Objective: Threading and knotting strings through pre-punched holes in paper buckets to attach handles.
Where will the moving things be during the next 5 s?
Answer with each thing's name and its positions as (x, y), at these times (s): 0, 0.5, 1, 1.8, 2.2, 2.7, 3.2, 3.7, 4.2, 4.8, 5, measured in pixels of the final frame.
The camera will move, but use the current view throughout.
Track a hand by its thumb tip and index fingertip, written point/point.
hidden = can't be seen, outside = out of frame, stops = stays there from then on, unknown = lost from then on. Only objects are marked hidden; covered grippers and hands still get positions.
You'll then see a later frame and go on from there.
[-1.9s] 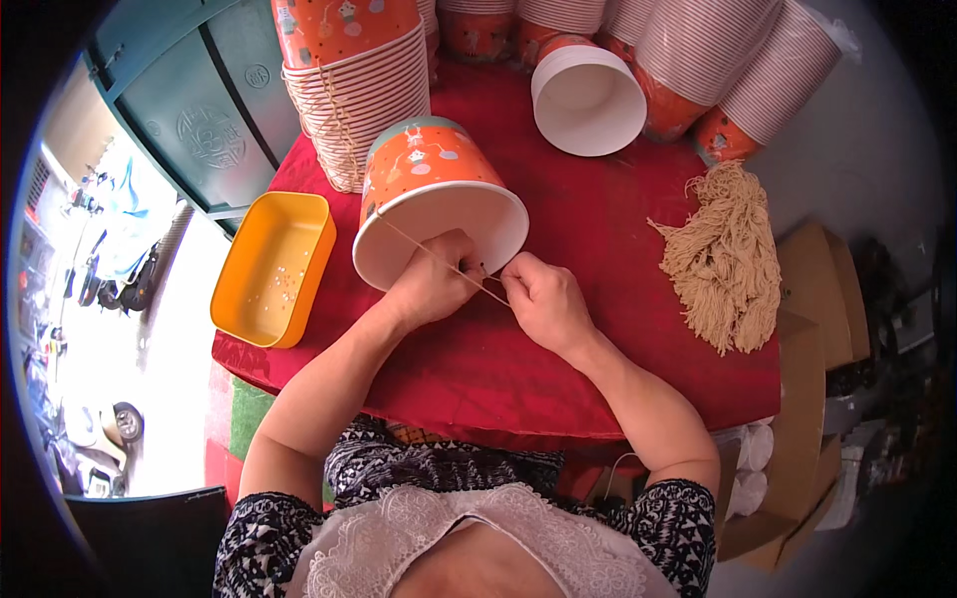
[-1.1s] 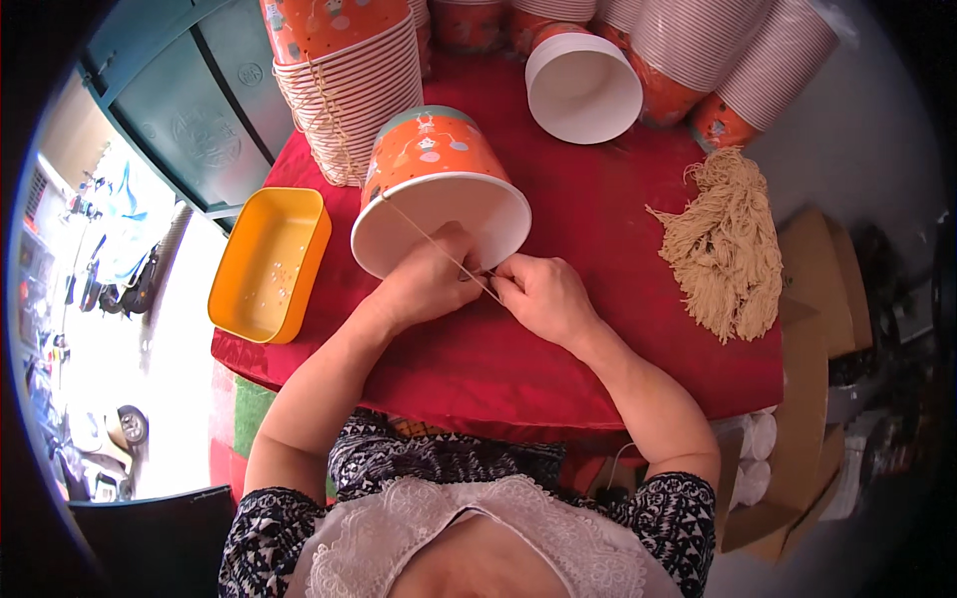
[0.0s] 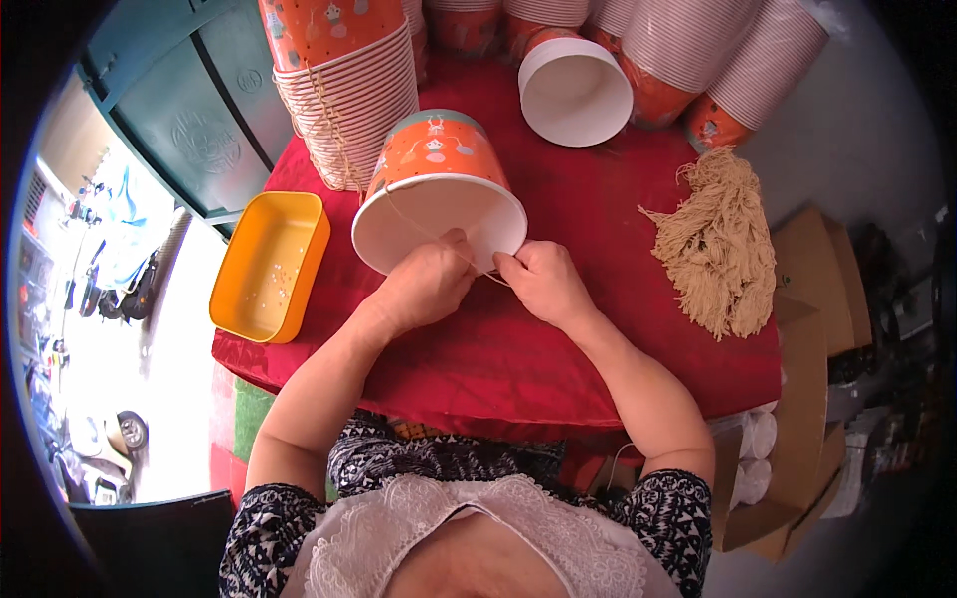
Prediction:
orange paper bucket: (438, 190) (478, 146) (369, 231) (338, 257) (361, 243) (372, 263) (330, 260) (356, 262) (354, 265) (283, 255) (203, 198)
tan string: (440, 242) (493, 212) (434, 346) (417, 371) (410, 337) (411, 392) hidden hidden hidden hidden hidden
left hand: (465, 278)/(464, 268) (352, 282)/(375, 290) (255, 274)/(319, 233) (227, 315)/(294, 248) (254, 282)/(326, 231) (300, 290)/(364, 244) (306, 334)/(284, 269) (289, 331)/(330, 260) (289, 333)/(316, 263) (250, 362)/(240, 276) (198, 265)/(153, 242)
right hand: (499, 254)/(512, 266) (532, 227)/(534, 248) (484, 252)/(496, 257) (473, 273)/(468, 273) (502, 267)/(501, 241) (400, 366)/(388, 340) (424, 350)/(441, 369) (395, 390)/(388, 372) (405, 387)/(412, 390) (377, 359)/(388, 359) (405, 285)/(407, 262)

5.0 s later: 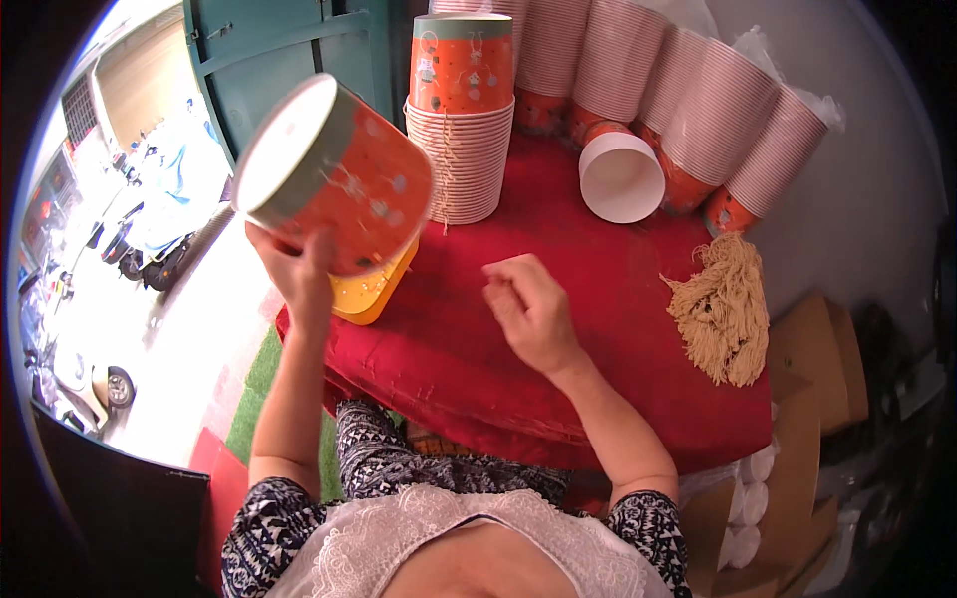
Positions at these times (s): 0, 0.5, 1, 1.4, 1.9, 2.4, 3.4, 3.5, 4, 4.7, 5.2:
orange paper bucket: (336, 176) (313, 50) (401, 4) (449, 3) (459, 32) (461, 48) (461, 60) (459, 61) (459, 64) hidden hidden
left hand: (319, 225)/(269, 194) (274, 63)/(283, 62) outside outside (449, 24)/(434, 17) (454, 42)/(439, 30) (452, 57)/(431, 41) (449, 59)/(426, 42) (448, 61)/(434, 45) (414, 434)/(415, 432) (423, 459)/(424, 456)
right hand: (489, 289)/(494, 273) (529, 271)/(529, 277) (518, 281)/(526, 289) (509, 288)/(519, 295) (508, 292)/(518, 299) (509, 294)/(517, 300) (508, 296)/(516, 302) (506, 295)/(514, 301) (502, 299)/(510, 304) (461, 476)/(459, 473) (506, 433)/(512, 423)

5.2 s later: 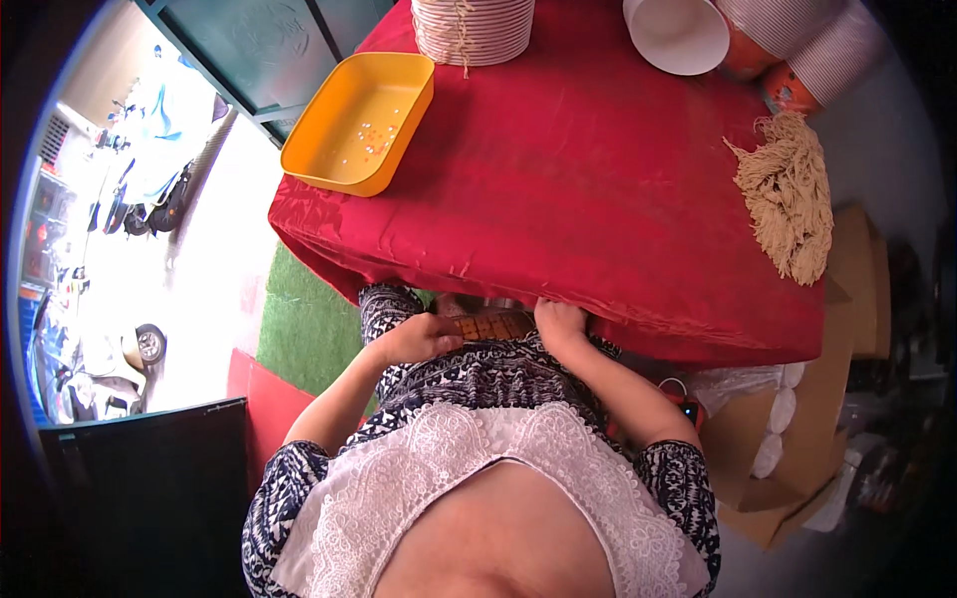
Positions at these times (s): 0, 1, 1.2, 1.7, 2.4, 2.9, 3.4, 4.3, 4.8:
red tablecloth: (561, 176) (552, 179) (549, 172) (538, 171) (533, 176) (524, 181) (534, 176) (604, 129) (604, 129)
left hand: (457, 345)/(457, 340) (475, 329)/(476, 299) (458, 316)/(455, 287) (440, 299)/(452, 275) (432, 276)/(443, 279) (431, 272)/(442, 271) (421, 341)/(418, 345) (606, 83)/(600, 100) (576, 105)/(558, 109)
right hand: (545, 306)/(552, 295) (606, 254)/(601, 260) (608, 239)/(606, 248) (613, 230)/(608, 242) (620, 228)/(616, 242) (615, 230)/(612, 241) (573, 316)/(575, 315) (635, 121)/(632, 120) (618, 44)/(628, 41)

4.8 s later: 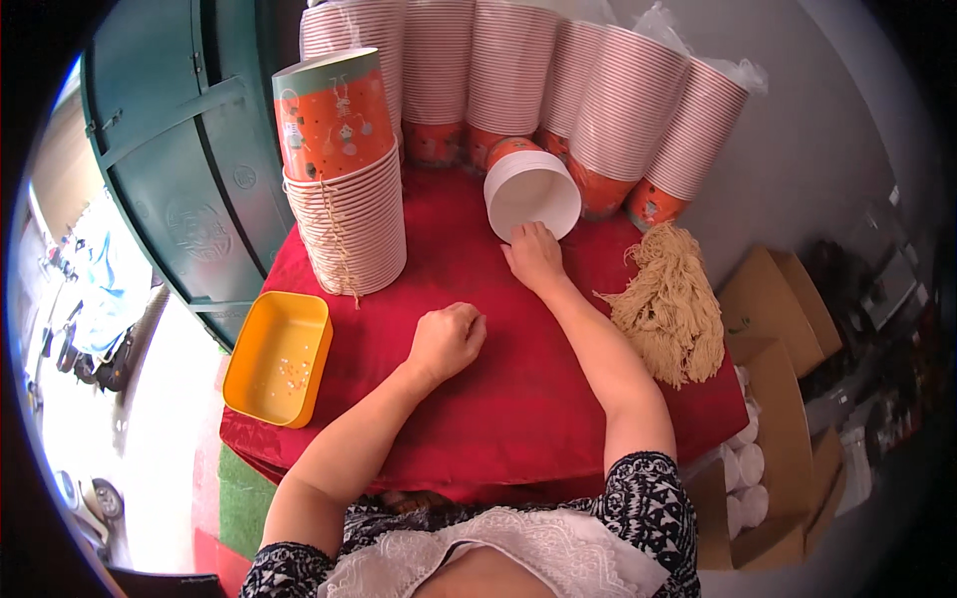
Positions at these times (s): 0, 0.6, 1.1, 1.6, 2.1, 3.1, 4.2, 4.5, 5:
orange paper bucket: (532, 196) (520, 198) (519, 200) (530, 213) (497, 238) (482, 266) (500, 261) (486, 259) (475, 281)
left hand: (482, 320)/(470, 326) (481, 325)/(469, 331) (475, 327)/(467, 329) (475, 322)/(466, 324) (425, 258)/(438, 263) (465, 288)/(458, 286) (483, 316)/(479, 313) (480, 313)/(473, 311) (292, 287)/(290, 289)
right hand: (508, 245)/(516, 239) (562, 191)/(574, 182) (567, 200)/(570, 197) (584, 219)/(579, 203) (557, 272)/(544, 266) (506, 305)/(508, 305) (492, 327)/(495, 312) (503, 313)/(505, 302) (512, 313)/(505, 300)

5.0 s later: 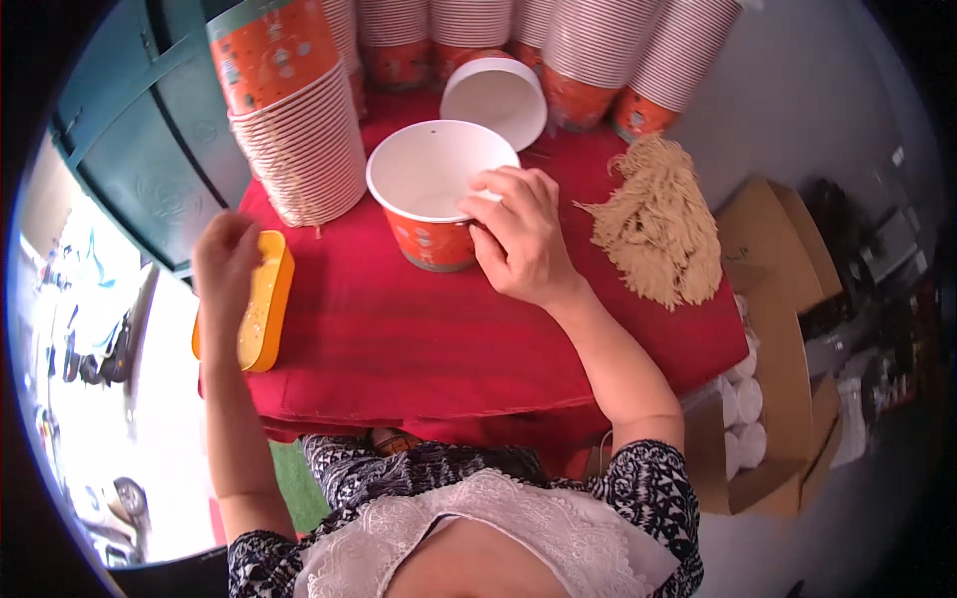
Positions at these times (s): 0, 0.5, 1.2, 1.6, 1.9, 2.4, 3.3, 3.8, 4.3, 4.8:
orange paper bucket: (440, 191) (449, 193) (449, 193) (449, 193) (449, 193) (449, 193) (449, 193) (449, 193) (461, 228) (458, 230)
tan string: hidden hidden hidden hidden (670, 251) (546, 286) (555, 317) (579, 309) (597, 298) (596, 298)
left hand: (253, 228)/(252, 230) (243, 256)/(235, 271) (419, 249)/(414, 247) (426, 260)/(421, 258) (431, 271)/(425, 271) (493, 317)/(491, 311) (455, 330)/(440, 345) (418, 231)/(412, 213) (458, 276)/(458, 266) (440, 250)/(432, 241)
right hand: (483, 223)/(473, 208) (674, 214)/(675, 211) (659, 255)/(658, 252) (654, 258)/(660, 260) (660, 253)/(659, 255) (555, 265)/(552, 277) (471, 342)/(475, 332) (494, 311)/(504, 328) (519, 291)/(530, 305) (509, 287)/(520, 299)

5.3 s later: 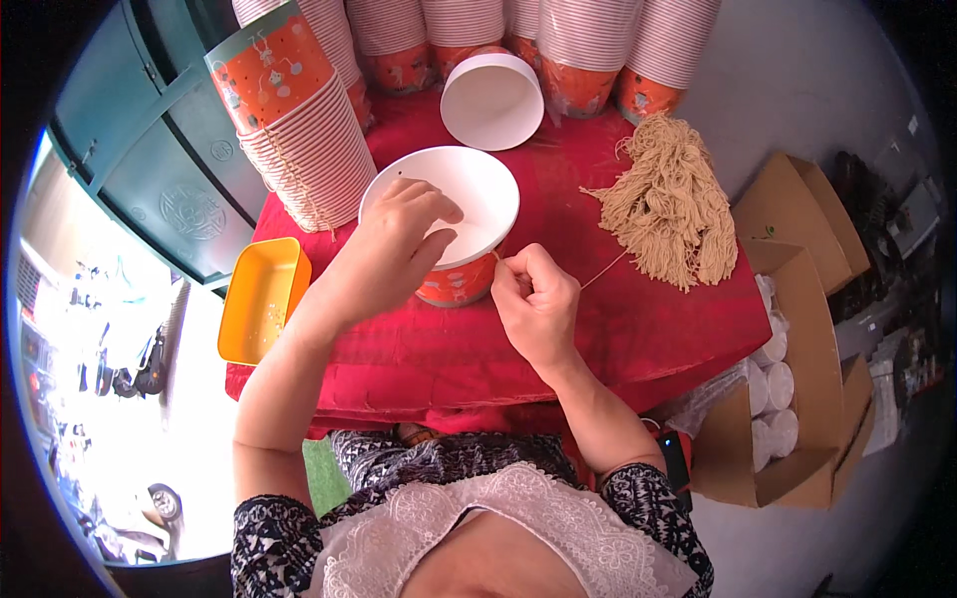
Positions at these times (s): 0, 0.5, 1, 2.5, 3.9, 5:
tan string: (591, 280) (589, 281) (586, 287) (601, 274) (592, 300) (581, 310)
left hand: (442, 233)/(452, 217) (476, 244)/(494, 236) (484, 245)/(486, 247) (469, 221)/(475, 212) (459, 322)/(461, 317) (466, 241)/(472, 236)
right hand: (501, 262)/(509, 280) (498, 264)/(505, 271) (494, 260)/(501, 266) (516, 267)/(513, 271) (490, 309)/(488, 317) (496, 261)/(502, 270)

